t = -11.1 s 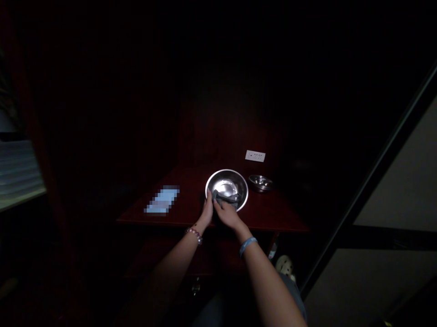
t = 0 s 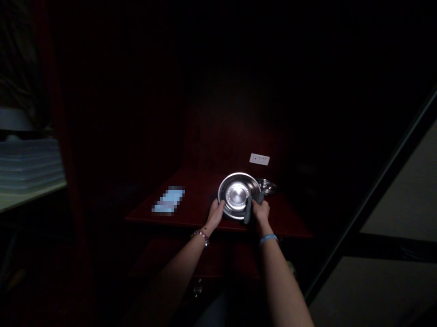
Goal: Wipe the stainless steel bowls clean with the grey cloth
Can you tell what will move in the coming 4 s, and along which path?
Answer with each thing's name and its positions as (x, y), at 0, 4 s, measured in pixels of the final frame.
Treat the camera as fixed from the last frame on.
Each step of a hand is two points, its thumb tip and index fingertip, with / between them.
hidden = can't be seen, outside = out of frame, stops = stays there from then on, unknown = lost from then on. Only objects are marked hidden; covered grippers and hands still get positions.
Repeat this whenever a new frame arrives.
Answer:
grey cloth: (251, 205) (241, 212)

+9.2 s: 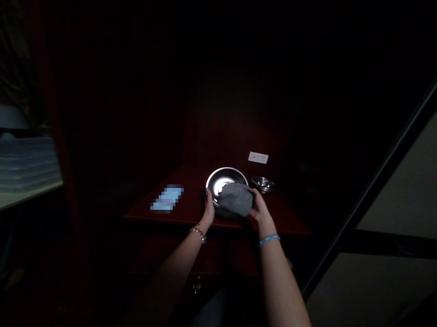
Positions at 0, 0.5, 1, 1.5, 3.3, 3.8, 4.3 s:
large stainless steel bowl: hidden (231, 193) (234, 193) (235, 196) (238, 196) (240, 198) (230, 193)
grey cloth: hidden (247, 178) (232, 194) (243, 189) hidden (226, 197) (234, 196)

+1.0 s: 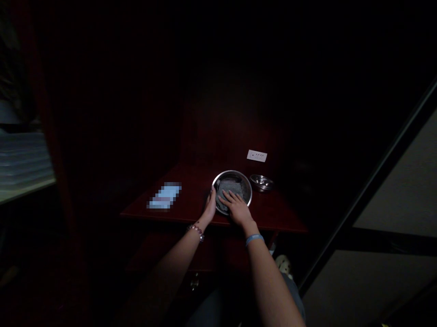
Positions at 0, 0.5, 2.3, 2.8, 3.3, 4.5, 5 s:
grey cloth: (229, 193) (241, 187) hidden (224, 196) (231, 195) (231, 198) (223, 198)
left hand: (214, 188)/(218, 188) (215, 188)/(219, 188) (215, 189)/(220, 187) (218, 189)/(223, 190) (207, 187)/(214, 187) (210, 187)/(212, 182) (206, 187)/(210, 185)
right hand: (231, 208)/(218, 198) (242, 203)/(236, 189) unknown

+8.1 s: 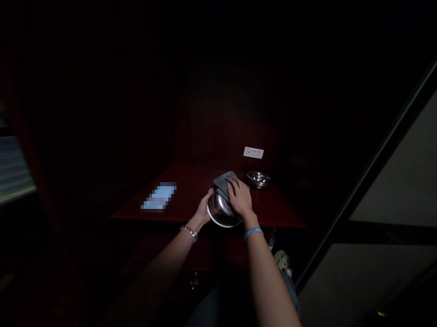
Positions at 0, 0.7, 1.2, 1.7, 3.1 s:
large stainless steel bowl: (226, 205) (215, 193) (223, 193) (225, 197) hidden
grey cloth: (226, 183) (221, 188) (209, 189) (222, 181) (224, 184)
left hand: (215, 192)/(220, 188) (199, 190)/(205, 184) (206, 192)/(209, 182) (210, 190)/(216, 185) unknown
right hand: (229, 186)/(227, 180) (220, 194)/(222, 183) (208, 200)/(205, 187) (217, 187)/(219, 177) (223, 190)/(222, 181)

